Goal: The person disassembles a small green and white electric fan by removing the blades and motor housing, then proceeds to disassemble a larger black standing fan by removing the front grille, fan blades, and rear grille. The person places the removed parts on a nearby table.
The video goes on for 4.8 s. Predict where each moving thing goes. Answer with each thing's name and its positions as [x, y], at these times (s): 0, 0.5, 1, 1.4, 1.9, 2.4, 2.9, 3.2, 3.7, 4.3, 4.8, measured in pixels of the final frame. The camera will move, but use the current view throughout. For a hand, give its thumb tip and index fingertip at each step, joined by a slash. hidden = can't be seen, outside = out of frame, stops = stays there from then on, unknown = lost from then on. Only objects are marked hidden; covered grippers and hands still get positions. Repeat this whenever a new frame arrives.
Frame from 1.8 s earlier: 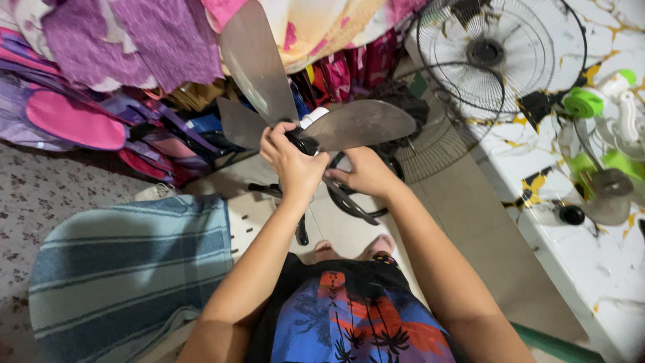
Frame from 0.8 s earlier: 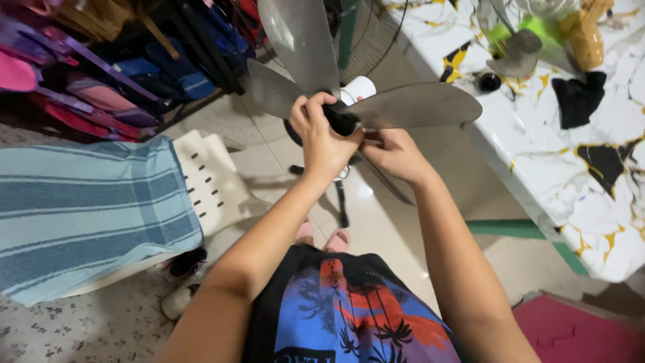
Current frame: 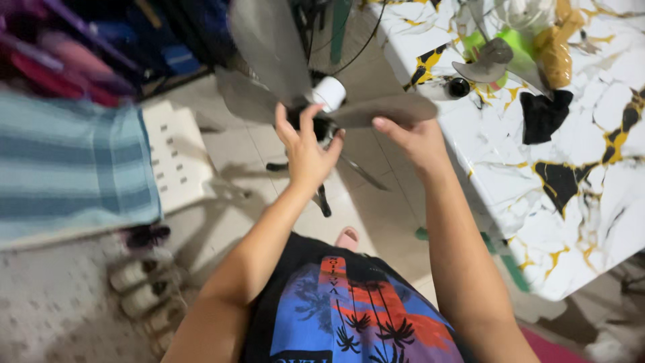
white stand fan with black hub: [319, 123] [322, 137] [322, 153] [318, 159] [321, 146] [335, 149] [307, 135] [307, 131] [306, 127] [297, 119] [295, 111]
translucent grey fan blade: [388, 111] [373, 129] [376, 127] [354, 164] [349, 162] [365, 165] [374, 185] [368, 177] [375, 179] [356, 180] [360, 168]
translucent grey fan blade: [270, 45] [271, 80] [264, 82] [293, 82] [357, 84] [351, 68] [361, 97] [349, 83] [331, 67] [339, 62] [333, 47]
translucent grey fan blade: [245, 96] [259, 116] [260, 143] [240, 121] [249, 78] [262, 92] [250, 65] [245, 68] [247, 74] [253, 62] [256, 52]
left hand: [340, 132]/[315, 103] [339, 147]/[319, 120] [340, 163]/[316, 131] [325, 169]/[309, 135] [331, 118]/[315, 102] [330, 110]/[323, 110] [336, 135]/[272, 115] [321, 124]/[256, 103] [329, 129]/[278, 119] [312, 116]/[270, 100] [313, 112]/[276, 96]
right hand: [376, 125]/[377, 105] [348, 138]/[346, 128] [356, 143]/[359, 114] [355, 179]/[375, 162] [358, 169]/[361, 166] [367, 165]/[375, 162] [341, 182]/[337, 150] [340, 175]/[332, 162] [338, 171]/[339, 167] [327, 163]/[317, 160] [326, 152]/[320, 156]

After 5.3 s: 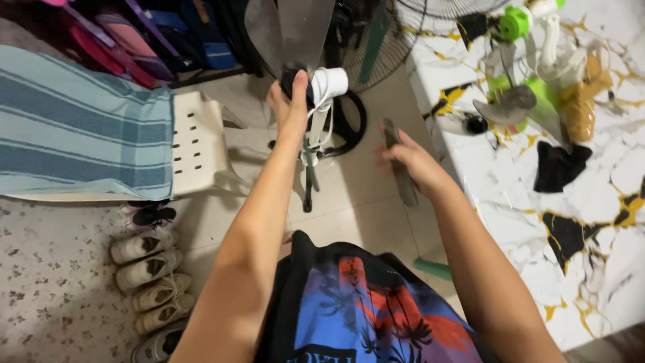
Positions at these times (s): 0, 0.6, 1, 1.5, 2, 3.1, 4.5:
white stand fan with black hub: [300, 86] [391, 126] [415, 129] [437, 110] [474, 112] [461, 102] [453, 103]
translucent grey fan blade: [400, 163] [452, 123] [495, 145] [503, 145] [576, 139] stops
translucent grey fan blade: [305, 30] [398, 64] [452, 63] [451, 46] [500, 40] [517, 146] [479, 128]
translucent grey fan blade: [264, 35] [328, 81] [368, 81] [392, 76] [420, 59] [439, 29] [427, 35]
left hand: [303, 78]/[286, 79] [398, 120]/[364, 120] [429, 131]/[389, 128] [450, 138]/[415, 115] [479, 116]/[480, 78] [454, 124]/[474, 80] [440, 128]/[461, 85]
right hand: [390, 155]/[382, 133] [425, 142]/[421, 114] [475, 142]/[479, 132] [506, 158]/[517, 156] [463, 164]/[471, 135] [529, 187]/[539, 181] [466, 139]/[466, 136]

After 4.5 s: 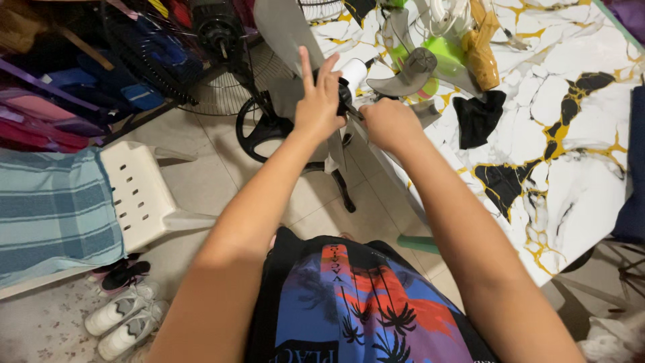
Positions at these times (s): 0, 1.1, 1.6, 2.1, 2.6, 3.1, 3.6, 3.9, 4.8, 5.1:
white stand fan with black hub: [341, 93] [295, 62] [330, 88] [335, 95] [343, 106] [344, 102] [346, 100] [343, 96] [351, 100] [351, 99]
translucent grey fan blade: [361, 117] [385, 132] [444, 103] [447, 125] stops
translucent grey fan blade: [287, 32] [220, 20] [376, 144] [397, 151] [373, 133] [372, 131] [378, 135] [372, 126] [380, 132] [378, 132]
left hand: [339, 120]/[340, 74] [319, 81]/[281, 28] [350, 103]/[306, 69] [354, 106]/[313, 88] [348, 138]/[335, 79] [343, 134]/[337, 78] [344, 129]/[341, 75] [344, 127]/[338, 72] [348, 133]/[345, 77] [348, 128]/[347, 73]
right hand: [368, 125]/[368, 120] [390, 141]/[395, 134] [434, 114]/[449, 84] [373, 140]/[379, 141] [357, 130]/[369, 138] [364, 136]/[367, 145] [364, 130]/[367, 138] [366, 130]/[371, 129] [374, 140]/[375, 138] [372, 130]/[377, 129]

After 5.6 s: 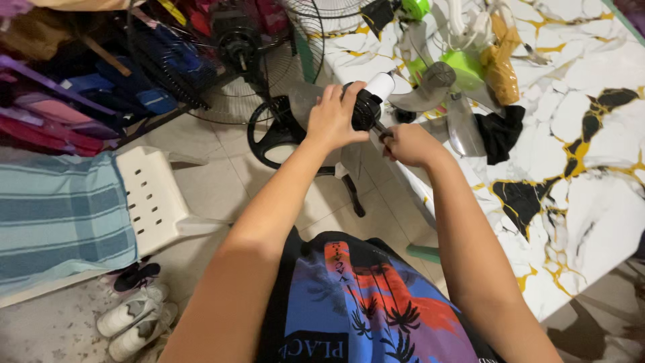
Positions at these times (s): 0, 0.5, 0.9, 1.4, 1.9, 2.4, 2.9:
white stand fan with black hub: [367, 108] [368, 105] [369, 104] [367, 108] [369, 115] [370, 112] [314, 73]
translucent grey fan blade: [393, 141] [402, 156] [396, 139] [400, 153] [392, 163] [387, 154] [365, 135]
left hand: [363, 136]/[363, 83] [362, 134]/[367, 81] [364, 133]/[363, 81] [361, 138]/[363, 84] [362, 140]/[381, 97] [363, 134]/[373, 88] [336, 95]/[309, 60]
right hand: [385, 141]/[389, 151] [384, 138]/[385, 146] [388, 136]/[389, 143] [385, 142]/[387, 150] [373, 146]/[369, 141] [370, 131]/[374, 145] [380, 159]/[377, 128]

